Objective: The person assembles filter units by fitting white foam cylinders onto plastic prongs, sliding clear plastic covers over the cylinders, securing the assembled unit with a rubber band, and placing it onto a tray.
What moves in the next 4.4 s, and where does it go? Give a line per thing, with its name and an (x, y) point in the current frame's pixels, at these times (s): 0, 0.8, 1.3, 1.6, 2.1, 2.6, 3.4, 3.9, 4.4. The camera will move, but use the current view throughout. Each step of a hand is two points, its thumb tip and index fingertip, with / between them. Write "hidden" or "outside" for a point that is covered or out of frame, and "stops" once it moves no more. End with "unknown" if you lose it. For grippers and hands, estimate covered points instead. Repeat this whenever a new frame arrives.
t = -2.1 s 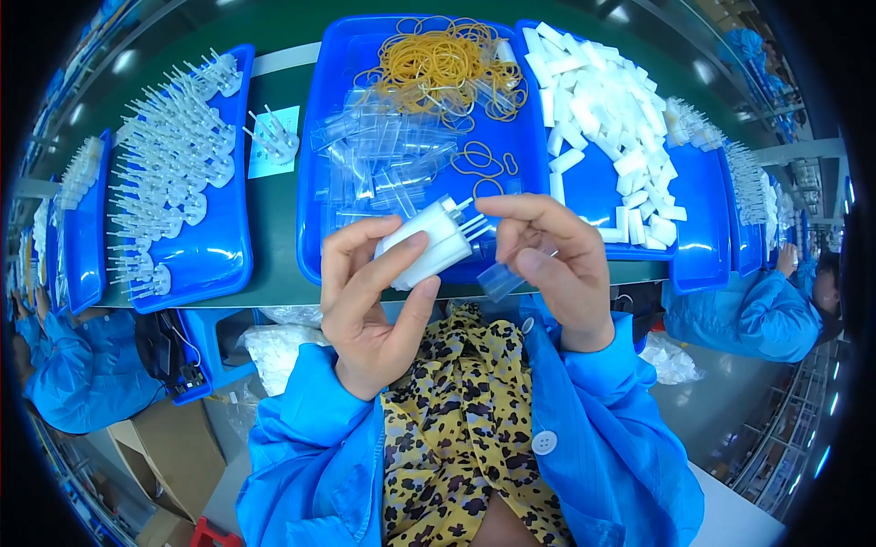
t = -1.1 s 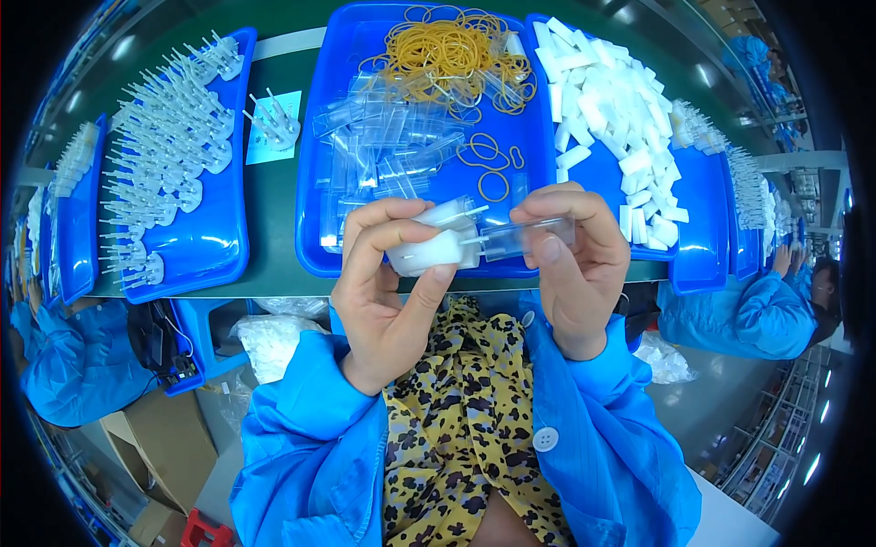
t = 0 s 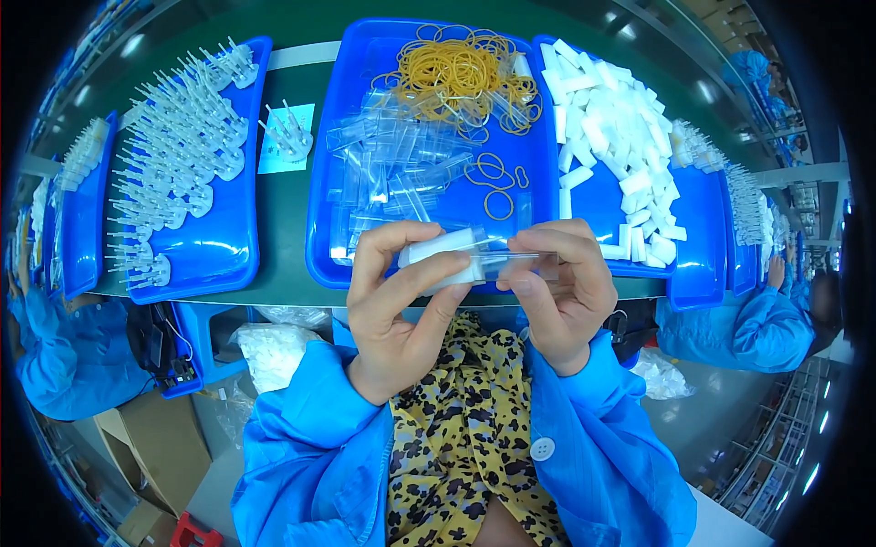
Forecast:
white pronged filter unit with foam cylinders: (441, 260) (469, 234) (475, 229) (476, 233) (396, 213) (378, 216) (441, 243) (471, 231) (466, 238)
clear plastic cover: (517, 265) (507, 219) (487, 227) (480, 238) hidden hidden hidden hidden hidden
clear plastic cover: hidden hidden hidden hidden hidden (484, 208) (548, 250) (527, 279) (519, 299)
left hand: (464, 286)/(464, 260) (472, 263)/(454, 223) (475, 264)/(437, 215) (479, 267)/(437, 221) (380, 235)/(345, 191) (377, 242)/(336, 196) (436, 285)/(427, 262) (483, 272)/(468, 233) (481, 269)/(463, 230)
right hand: (504, 274)/(518, 236) (440, 278)/(542, 174) (445, 265)/(522, 186) (452, 260)/(516, 201) (511, 231)/(518, 209) (486, 225)/(485, 199) (577, 244)/(564, 214) (529, 278)/(524, 211) (520, 305)/(512, 249)

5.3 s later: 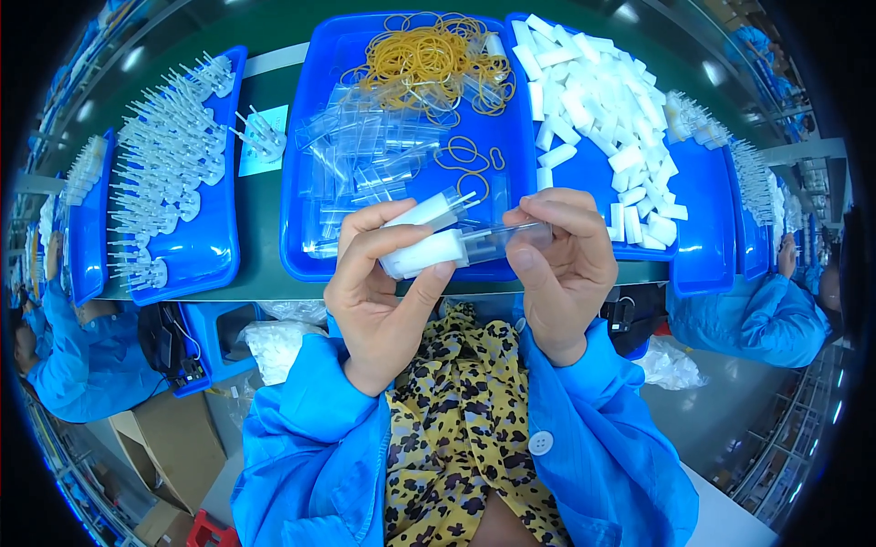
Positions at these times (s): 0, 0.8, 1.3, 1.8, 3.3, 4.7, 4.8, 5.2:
white pronged filter unit with foam cylinders: (426, 237) (430, 244) (434, 235) (455, 229) (392, 226) (415, 245) stops
clear plastic cover: (506, 241) (509, 244) (496, 217) (472, 219) hidden hidden hidden hidden
clear plastic cover: hidden hidden hidden hidden (507, 212) (488, 264) (491, 263) (522, 240)
left hand: (449, 267)/(426, 231) (452, 272)/(449, 238) (449, 267)/(448, 219) (462, 264)/(443, 212) (395, 253)/(363, 199) (442, 277)/(428, 238) (439, 275)/(422, 242) (437, 272)/(423, 243)
right hand: (504, 256)/(531, 205) (496, 251)/(525, 208) (489, 232)/(526, 172) (434, 265)/(514, 172) (485, 231)/(490, 196) (482, 269)/(461, 248) (481, 266)/(463, 244) (506, 242)/(517, 207)

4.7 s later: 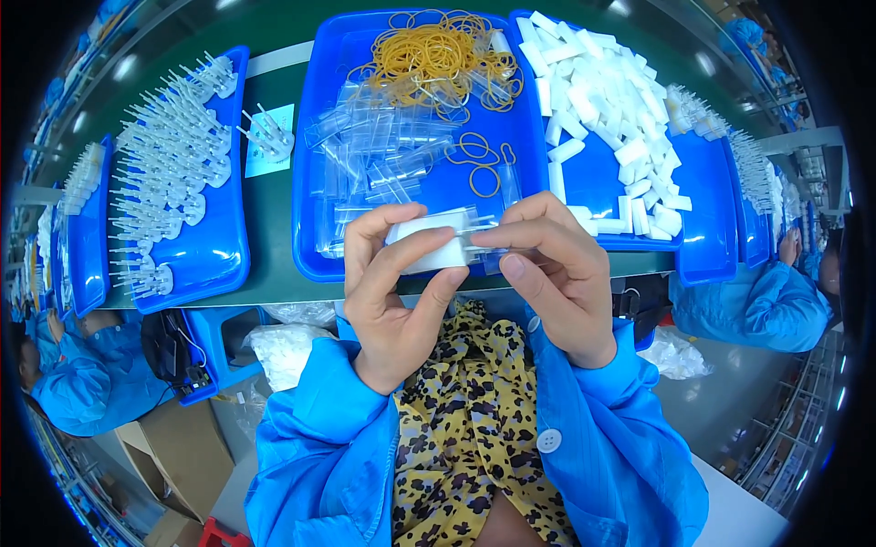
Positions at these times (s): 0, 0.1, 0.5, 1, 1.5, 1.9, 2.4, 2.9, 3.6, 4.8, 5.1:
white pronged filter unit with foam cylinders: (435, 241) (435, 241) (436, 246) (430, 240) (432, 240) (434, 241) (429, 241) (454, 224) (454, 218) (445, 246) (523, 189)
clear plastic cover: (511, 257) (513, 256) (541, 233) (510, 247) (508, 247) (505, 241) (497, 238) (493, 192) (462, 218) hidden hidden
left hand: (462, 272)/(448, 234) (460, 270)/(443, 237) (458, 267)/(444, 238) (461, 264)/(447, 233) (458, 260)/(449, 228) (458, 260)/(450, 234) (448, 263)/(445, 237) (455, 255)/(403, 214) (473, 269)/(396, 215) (454, 299)/(433, 199) (462, 291)/(433, 189)
right hand: (504, 262)/(484, 243) (503, 260)/(486, 238) (526, 236)/(535, 201) (510, 253)/(508, 219) (504, 254)/(504, 219) (500, 255)/(508, 219) (485, 250)/(487, 212) (426, 282)/(520, 157) (442, 260)/(486, 177) (468, 289)/(472, 173) (569, 224)/(499, 142)

